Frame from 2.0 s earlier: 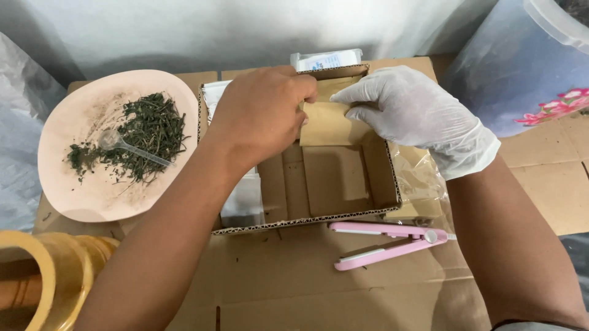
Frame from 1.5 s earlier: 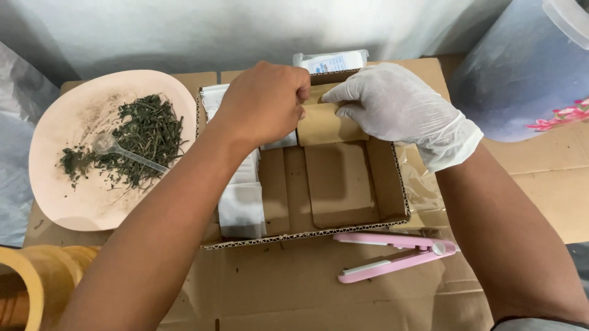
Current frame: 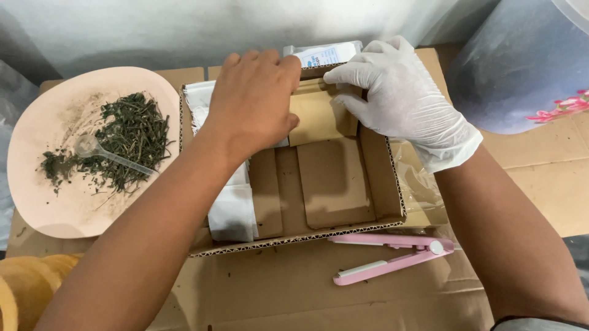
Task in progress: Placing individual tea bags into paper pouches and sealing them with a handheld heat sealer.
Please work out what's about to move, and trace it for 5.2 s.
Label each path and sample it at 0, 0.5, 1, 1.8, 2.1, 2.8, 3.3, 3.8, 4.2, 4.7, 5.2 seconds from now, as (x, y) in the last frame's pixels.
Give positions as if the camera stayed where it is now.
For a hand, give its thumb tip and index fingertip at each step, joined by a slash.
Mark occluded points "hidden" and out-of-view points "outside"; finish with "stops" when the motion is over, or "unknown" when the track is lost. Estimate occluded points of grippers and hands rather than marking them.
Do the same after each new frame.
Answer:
left hand: (289, 120)/(283, 91) (299, 124)/(285, 101) (278, 148)/(263, 124) (284, 179)/(274, 179) (362, 215)/(352, 216) (445, 242)/(430, 246) (417, 226)/(408, 227) (413, 214)/(414, 222) (428, 217)/(426, 228) (418, 218)/(416, 232) (414, 224)/(410, 227)
right hand: (338, 95)/(328, 83) (335, 104)/(327, 94) (326, 123)/(318, 115) (325, 160)/(316, 156) (398, 184)/(392, 187) (441, 230)/(440, 225) (446, 233)/(439, 217) (457, 228)/(443, 225) (460, 220)/(448, 230) (461, 218)/(447, 215) (457, 212)/(436, 187)

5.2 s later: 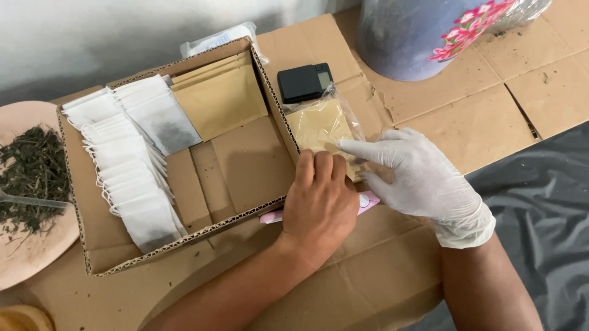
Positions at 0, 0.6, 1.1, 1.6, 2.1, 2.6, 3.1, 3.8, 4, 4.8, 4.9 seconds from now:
empty brown paper pouch: hidden hidden hidden hidden hidden hidden (330, 131) (346, 150) (336, 148) (172, 164) (174, 160)
left hand: (336, 187)/(335, 191) (335, 181)/(336, 191) (342, 181)/(337, 178) (343, 179)/(338, 185) (335, 169)/(337, 183) (336, 172)/(339, 182) (342, 168)/(345, 172) (336, 168)/(332, 130) (298, 170)/(292, 124) (157, 201)/(154, 146) (168, 199)/(169, 146)
right hand: (367, 165)/(337, 145) (372, 174)/(334, 146) (364, 166)/(334, 144) (363, 169)/(340, 146) (362, 162)/(338, 143) (365, 160)/(337, 150) (375, 151)/(355, 128) (371, 133)/(378, 111) (369, 127)/(376, 103) (183, 142)/(175, 144) (200, 146)/(193, 146)

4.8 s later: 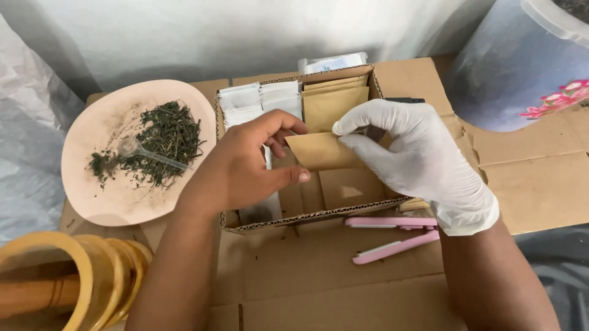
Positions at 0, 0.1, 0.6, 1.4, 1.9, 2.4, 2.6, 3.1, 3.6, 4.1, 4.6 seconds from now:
empty brown paper pouch: (327, 152) (322, 149) (316, 155) (313, 150) (312, 159) (312, 160) (311, 148) (308, 149) (310, 154) (308, 155) (313, 160)
left hand: (308, 178)/(306, 135) (311, 179)/(312, 138) (307, 164)/(310, 159) (302, 159)/(306, 141) (301, 161)/(303, 140) (301, 158)/(297, 142) (309, 158)/(295, 142) (311, 160)/(292, 141) (317, 154)/(312, 127) (316, 164)/(318, 140) (314, 166)/(305, 150)
right hand: (344, 136)/(341, 136) (347, 142)/(346, 141) (329, 151)/(318, 144) (331, 138)/(320, 127) (330, 142)/(315, 128) (321, 152)/(316, 126) (322, 151)/(317, 126) (318, 150)/(315, 146) (326, 143)/(322, 147) stops

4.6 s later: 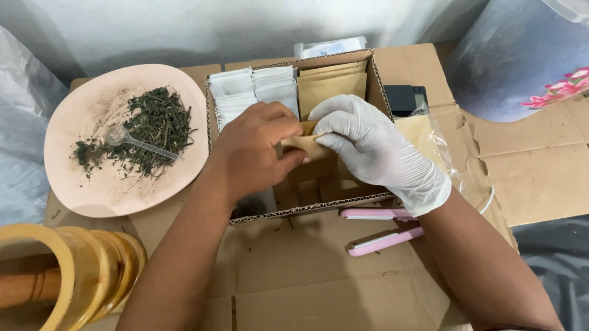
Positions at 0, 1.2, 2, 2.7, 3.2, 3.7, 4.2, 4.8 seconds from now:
empty brown paper pouch: (308, 150) (297, 123) (303, 127) (299, 127) (297, 125) (302, 136) (303, 139) (299, 129)
left hand: (309, 156)/(300, 139) (290, 120)/(262, 131) (299, 135)/(288, 137) (289, 123)/(287, 127) (292, 128)/(291, 125) (292, 131)/(296, 128) (293, 134)/(299, 132) (299, 140)/(299, 133)
right hand: (319, 136)/(317, 138) (313, 178)/(317, 82) (315, 187)/(312, 88) (310, 187)/(312, 85) (310, 172)/(313, 86) (329, 127)/(310, 102) (326, 129)/(307, 105) (327, 119)/(311, 102)

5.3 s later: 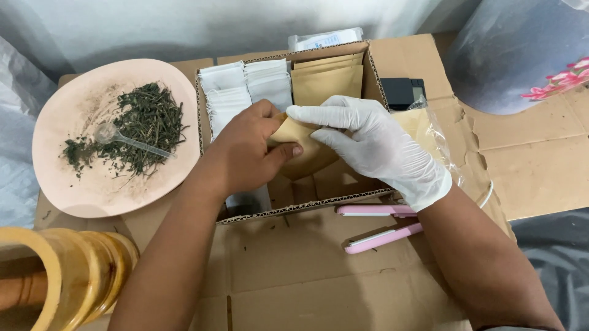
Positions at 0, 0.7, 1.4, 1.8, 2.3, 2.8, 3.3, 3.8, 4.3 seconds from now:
empty brown paper pouch: (302, 145) (306, 147) (308, 131) (311, 135) (304, 137) (307, 139) (304, 137) (302, 137) (305, 132)
left hand: (301, 149)/(283, 149) (315, 153)/(296, 142) (343, 162)/(263, 78) (338, 161)/(283, 93) (328, 172)/(283, 108) (319, 168)/(299, 133) (327, 167)/(289, 115) (327, 164)/(268, 86) (323, 162)/(290, 89)
right hand: (315, 131)/(295, 110) (314, 141)/(316, 125) (319, 125)/(330, 127) (311, 154)/(307, 142) (311, 149)/(305, 129) (306, 153)/(302, 150) (304, 146)/(291, 134) (309, 144)/(289, 117) (306, 138)/(304, 140)

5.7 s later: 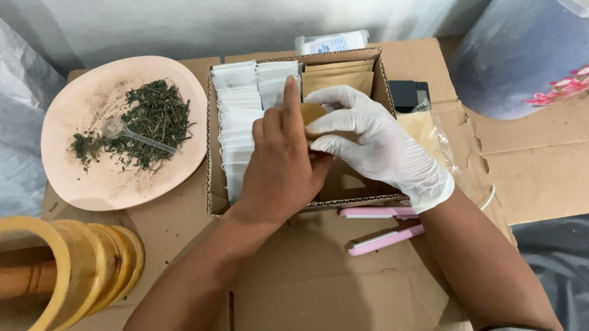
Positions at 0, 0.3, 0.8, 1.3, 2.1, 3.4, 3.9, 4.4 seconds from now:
empty brown paper pouch: (312, 122) (314, 129) (309, 136) (312, 144) (311, 157) (300, 139) (303, 142) (302, 151)
left hand: (330, 157)/(292, 85) (321, 154)/(297, 88) (311, 164)/(307, 113) (297, 137)/(305, 131) (302, 155)/(302, 130) (290, 130)/(295, 124) (291, 128)/(292, 126) (280, 136)/(292, 142)
right hand: (314, 145)/(307, 137) (315, 140)/(304, 116) (318, 133)/(313, 134) (320, 132)/(313, 137) (312, 148)/(315, 146) (315, 128)/(307, 111) (321, 122)/(313, 101) (315, 131)/(309, 112)

